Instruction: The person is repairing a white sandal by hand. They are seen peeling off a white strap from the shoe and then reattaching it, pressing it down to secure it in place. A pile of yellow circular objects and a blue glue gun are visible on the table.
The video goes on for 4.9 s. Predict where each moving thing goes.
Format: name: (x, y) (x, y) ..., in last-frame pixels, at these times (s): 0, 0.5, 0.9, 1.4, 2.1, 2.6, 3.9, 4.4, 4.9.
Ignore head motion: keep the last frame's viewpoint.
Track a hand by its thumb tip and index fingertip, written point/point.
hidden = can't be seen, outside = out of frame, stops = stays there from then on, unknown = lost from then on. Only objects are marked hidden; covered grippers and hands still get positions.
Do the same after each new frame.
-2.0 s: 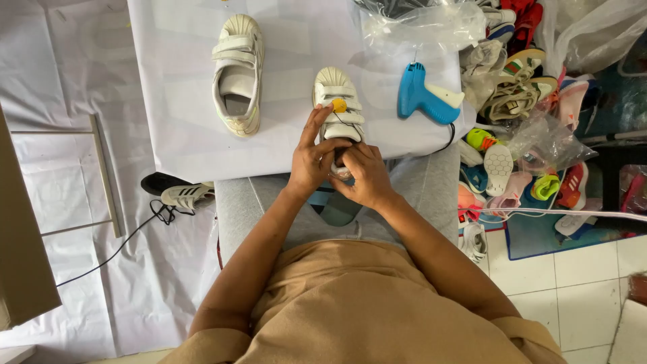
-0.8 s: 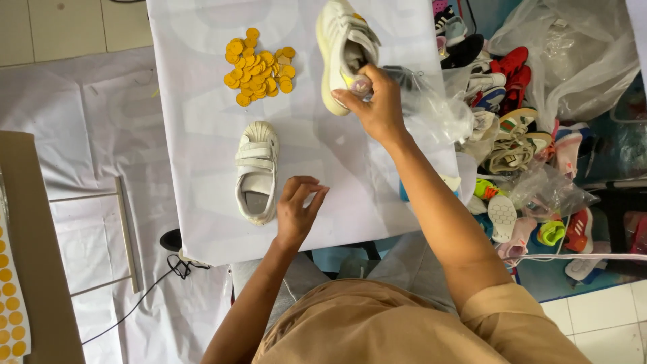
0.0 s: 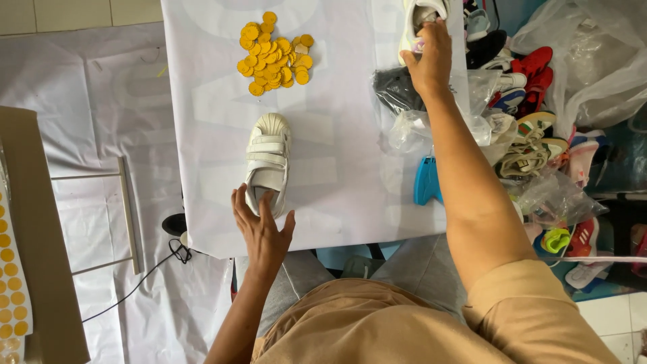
white velcro shoe with yellow tag: (423, 20) (421, 35) (421, 35) (421, 35) (421, 35) (421, 35) (421, 35) (421, 35) hidden
white velcro-strap shoe: (268, 164) (292, 165) (361, 167) (361, 179) (367, 165) stops
pile of yellow round tags: (274, 57) (274, 57) (274, 57) (277, 55) (278, 153) (274, 165) (257, 195) (258, 198) (265, 196)
left hand: (290, 209)/(270, 194) (310, 211)/(301, 214) (301, 111)/(283, 84) (292, 66)/(275, 43) (278, 161)/(261, 142) (267, 157)/(242, 136) (302, 211)/(234, 183) (294, 202)/(241, 174) (279, 198)/(242, 178)
right hand: (402, 52)/(420, 39) (295, 194)/(311, 149) (384, 184)/(384, 151) (383, 184)/(386, 158) (298, 75)/(296, 54) (270, 113)/(269, 94) (270, 173)/(282, 141) (272, 198)/(275, 164) (465, 152)/(488, 128)

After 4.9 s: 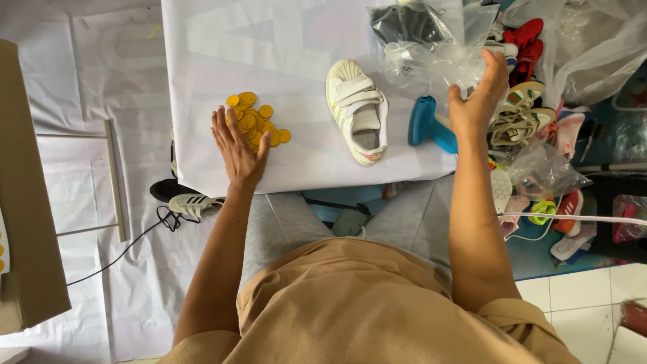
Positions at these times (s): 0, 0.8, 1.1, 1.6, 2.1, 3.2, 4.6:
white velcro-strap shoe: (357, 110) (356, 108) (357, 147) (354, 150) (356, 152) (354, 155) (353, 157)
left hand: (269, 130)/(230, 107) (353, 135)/(348, 110) (340, 165)/(339, 145) (354, 171)/(337, 151) (356, 130)/(355, 121) (347, 135)/(340, 133) (347, 141)/(356, 120)
right hand: (458, 85)/(482, 52) (385, 156)/(394, 138) (382, 171)/(387, 156) (367, 147)/(360, 128) (362, 159)/(355, 145) (359, 152)/(354, 150) (355, 151)/(356, 147)

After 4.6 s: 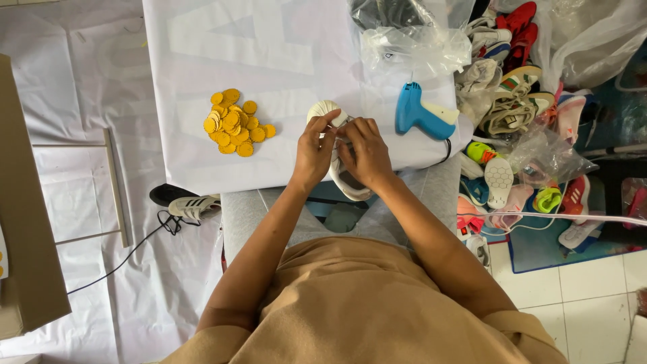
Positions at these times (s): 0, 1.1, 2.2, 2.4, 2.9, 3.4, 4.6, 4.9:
left hand: (331, 132)/(338, 111) (332, 117)/(337, 115) (325, 121)/(329, 123) (330, 124)/(330, 116) (325, 123)/(327, 117) (321, 116)/(324, 112) (337, 118)/(339, 113) (345, 120)/(346, 117)
right hand: (339, 142)/(339, 138) (339, 142)/(340, 140) (339, 143)/(340, 125) (336, 143)/(341, 122) (331, 145)/(338, 133) (322, 149)/(335, 136) (359, 114)/(350, 116) (360, 114)/(352, 117)

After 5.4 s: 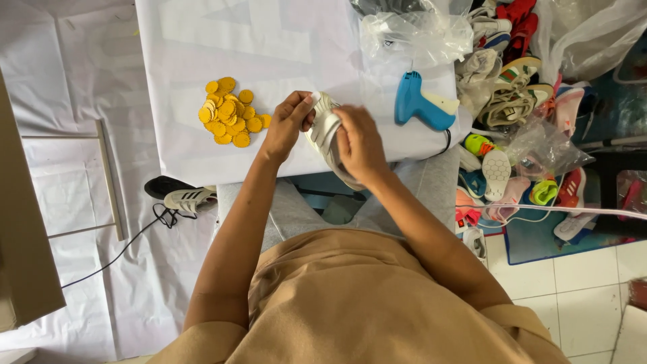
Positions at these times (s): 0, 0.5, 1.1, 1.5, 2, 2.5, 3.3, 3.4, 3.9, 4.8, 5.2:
left hand: (309, 98)/(318, 100) (324, 102)/(325, 100) (320, 92)/(321, 80) (328, 110)/(331, 105) (340, 118)/(335, 112) (340, 114)/(331, 109) (340, 118)/(330, 113) stops
right hand: (340, 124)/(334, 110) (307, 169)/(290, 155) (346, 108)/(344, 94) (350, 108)/(343, 114) (352, 109)/(345, 117) (353, 109)/(345, 116) (354, 109)/(346, 112) (354, 109)/(346, 112) (354, 110)/(346, 112) (345, 113)/(345, 111) (344, 115)/(348, 114)

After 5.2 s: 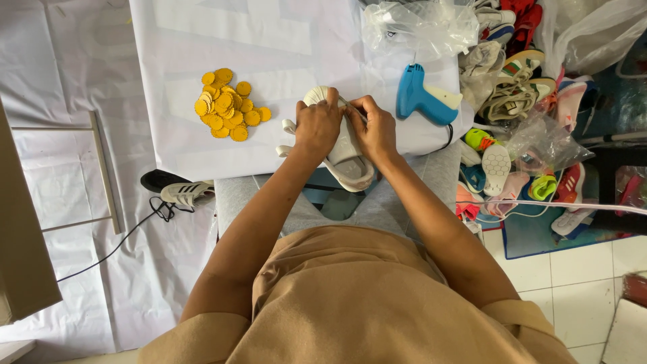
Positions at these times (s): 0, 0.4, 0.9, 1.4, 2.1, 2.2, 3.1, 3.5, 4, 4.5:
left hand: (342, 113)/(331, 104) (342, 110)/(334, 91) (337, 113)/(331, 105) (341, 112)/(335, 107) (343, 113)/(338, 109) (344, 114)/(339, 106) (341, 113)/(340, 101) (341, 114)/(337, 102) (340, 114)/(347, 100) (341, 116)/(344, 95)
right hand: (345, 108)/(349, 108) (346, 108)/(352, 107) (348, 108)/(352, 108) (348, 114)/(353, 112) (348, 97)/(352, 108) (351, 97)/(352, 108) (358, 97)/(358, 107) (364, 97)/(363, 106) (361, 98)/(359, 104) (357, 96)/(357, 104)

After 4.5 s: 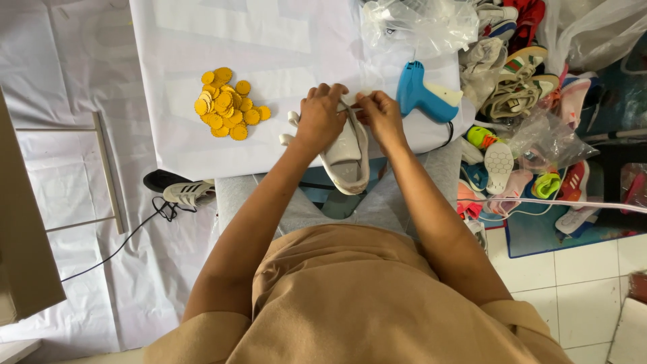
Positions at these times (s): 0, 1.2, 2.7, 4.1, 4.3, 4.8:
white velcro-strap shoe: (342, 140) (351, 135) (357, 130) stops
left hand: (342, 114)/(345, 94) (338, 127)/(334, 121) (336, 123)/(334, 121) (339, 123)/(339, 120) stops
right hand: (358, 94)/(358, 102) (341, 97)/(338, 92) (351, 87)/(347, 73) (342, 96)/(347, 97) stops

